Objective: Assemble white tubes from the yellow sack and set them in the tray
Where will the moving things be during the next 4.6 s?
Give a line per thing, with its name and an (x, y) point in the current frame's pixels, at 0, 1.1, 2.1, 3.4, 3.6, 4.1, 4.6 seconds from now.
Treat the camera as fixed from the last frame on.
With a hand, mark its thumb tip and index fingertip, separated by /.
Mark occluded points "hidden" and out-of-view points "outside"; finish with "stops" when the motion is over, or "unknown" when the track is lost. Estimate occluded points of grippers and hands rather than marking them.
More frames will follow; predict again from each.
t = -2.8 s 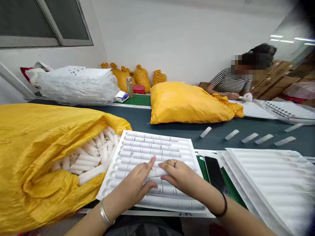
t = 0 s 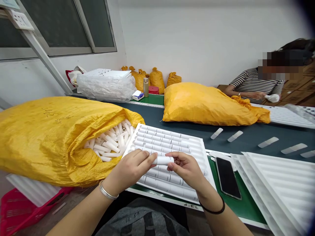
white plastic tube: (150, 159) (215, 127) stops
white plastic tube: hidden (110, 160) (119, 146) (156, 153) (158, 154) (165, 149) (209, 133)
printed white tube cap: hidden hidden (190, 156) (170, 155) (170, 158) (173, 151) hidden
left hand: (152, 165)/(158, 154) (105, 162)/(113, 160) (120, 151)/(124, 146) (156, 162)/(160, 151) (158, 164)/(167, 152) (152, 166)/(153, 145) (114, 161)/(115, 157)
right hand: (168, 163)/(166, 156) (208, 145)/(209, 145) (185, 160)/(185, 154) (174, 158)/(171, 151) (175, 157)/(170, 155) (178, 151)/(177, 147) (206, 138)/(209, 142)

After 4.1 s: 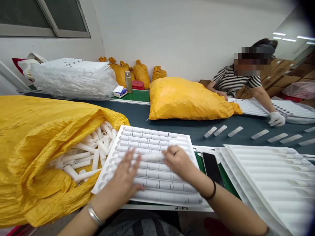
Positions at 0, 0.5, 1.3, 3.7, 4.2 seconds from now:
white plastic tube: (152, 156) (195, 131) (206, 137) stops
white plastic tube: hidden (82, 166) (142, 165) (206, 132) (206, 132)
white plastic tube: hidden hidden hidden (93, 158) (97, 170)
printed white tube cap: hidden hidden hidden (193, 186) (150, 167)
left hand: (138, 178)/(138, 153) (92, 175)/(94, 169) (134, 169)/(127, 159) (109, 163)/(110, 155) (133, 166)/(132, 152)
right hand: (166, 155)/(165, 150) (192, 135)/(195, 139) (167, 168)/(164, 161) (194, 185)/(193, 183) (150, 171)/(149, 162)

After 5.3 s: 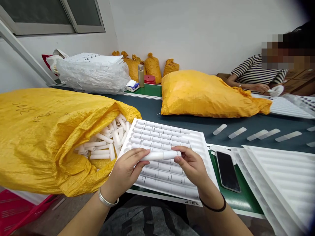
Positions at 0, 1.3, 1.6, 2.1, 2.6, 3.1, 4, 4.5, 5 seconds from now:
white plastic tube: (154, 156) (208, 127) (226, 129) stops
white plastic tube: hidden (106, 150) (106, 153) hidden hidden hidden hidden (157, 159) (205, 126)
printed white tube cap: hidden (185, 132) (186, 131) (160, 152) (163, 152) (166, 154) (165, 156) (165, 159) hidden
left hand: (145, 161)/(150, 151) (103, 157)/(105, 150) (106, 155)/(110, 152) (134, 160)/(140, 149) (140, 160)/(144, 150) (140, 159)/(148, 150) (151, 165)/(155, 155) (147, 166)/(146, 142) (104, 153)/(107, 150)
right hand: (175, 156)/(172, 150) (206, 133)/(209, 136) (188, 131)/(186, 128) (160, 152)/(158, 145) (167, 155)/(163, 147) (169, 152)/(165, 150) (168, 157)/(163, 151) (170, 157)/(167, 154) (205, 133)/(209, 136)

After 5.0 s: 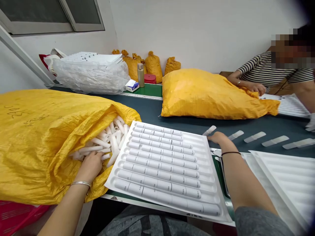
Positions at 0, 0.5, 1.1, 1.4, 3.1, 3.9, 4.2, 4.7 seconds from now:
white plastic tube: (209, 130) (250, 151) stops
white plastic tube: (103, 157) (125, 154) (144, 171) (145, 172) (242, 155) stops
printed white tube cap: hidden (186, 139) (162, 164) (166, 164) hidden hidden hidden hidden
white plastic tube: hidden hidden hidden hidden (101, 149) (144, 170) (143, 175) (153, 178)
printed white tube cap: hidden hidden hidden hidden hidden (168, 163) (166, 167) (163, 168)
left hand: (101, 159)/(104, 155) (127, 155)/(128, 149) (146, 174)/(151, 159) (145, 173)/(149, 160) (100, 148)/(103, 146) (142, 171)/(146, 160) (144, 176)/(149, 163) (152, 185)/(153, 159)
right hand: (208, 137)/(212, 140) (188, 146)/(186, 144) (166, 169)/(158, 161) (172, 167)/(167, 160) (212, 141)/(215, 146) (171, 166)/(165, 157) (171, 173)/(164, 164) (165, 165)/(162, 157)

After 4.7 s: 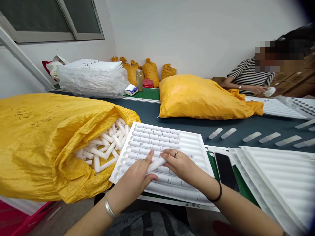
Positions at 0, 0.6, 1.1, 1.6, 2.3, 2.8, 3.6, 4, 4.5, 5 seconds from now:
white plastic tube: (156, 165) (226, 134) stops
white plastic tube: hidden (113, 160) (122, 153) (149, 166) (146, 163) (151, 161) (164, 163) (186, 133) (209, 131) (209, 135)
printed white tube cap: hidden hidden (187, 149) (167, 160) (169, 159) (171, 160) (170, 165) (190, 136) hidden hidden
white plastic tube: hidden hidden hidden hidden hidden hidden hidden hidden (107, 154) (122, 151)
left hand: (154, 173)/(154, 151) (115, 166)/(119, 164) (123, 155)/(123, 149) (149, 167)/(154, 156) (148, 167)/(151, 156) (149, 169)/(152, 157) (153, 172)/(158, 163) (133, 161)/(133, 148) (105, 155)/(108, 153) (125, 154)/(126, 147)
right hand: (165, 158)/(162, 152) (204, 138)/(207, 141) (186, 153)/(185, 148) (175, 163)/(166, 156) (173, 160)/(169, 153) (176, 166)/(171, 155) (170, 171)/(165, 161) (186, 137)/(187, 134) (205, 138)/(208, 141) (188, 158)/(185, 153)

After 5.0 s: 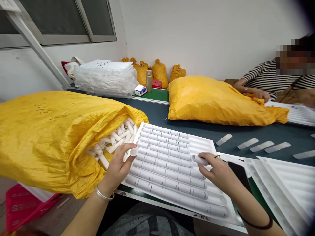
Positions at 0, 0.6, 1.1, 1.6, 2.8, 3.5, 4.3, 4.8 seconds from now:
white plastic tube: (133, 152) (154, 165) (159, 168) (165, 167) (234, 140) stops
printed white tube cap: (199, 159) (178, 161) (174, 164) (178, 167) hidden hidden hidden hidden
white plastic tube: hidden hidden hidden hidden (127, 151) (149, 159) (153, 166) (186, 139)
printed white tube cap: hidden hidden hidden hidden (199, 173) (171, 162) (172, 163) (192, 141)
left hand: (134, 155)/(135, 148) (152, 166)/(152, 158) (154, 172)/(161, 161) (160, 173)/(167, 164) (125, 151)/(128, 143) (147, 160)/(143, 152) (150, 172)/(155, 161) (138, 160)/(138, 146)
right hand: (199, 164)/(195, 159) (185, 167)/(179, 158) (179, 162)/(173, 160) (181, 175)/(174, 162) (200, 175)/(196, 174) (174, 167)/(170, 157) (176, 164)/(172, 156) (191, 145)/(192, 141)

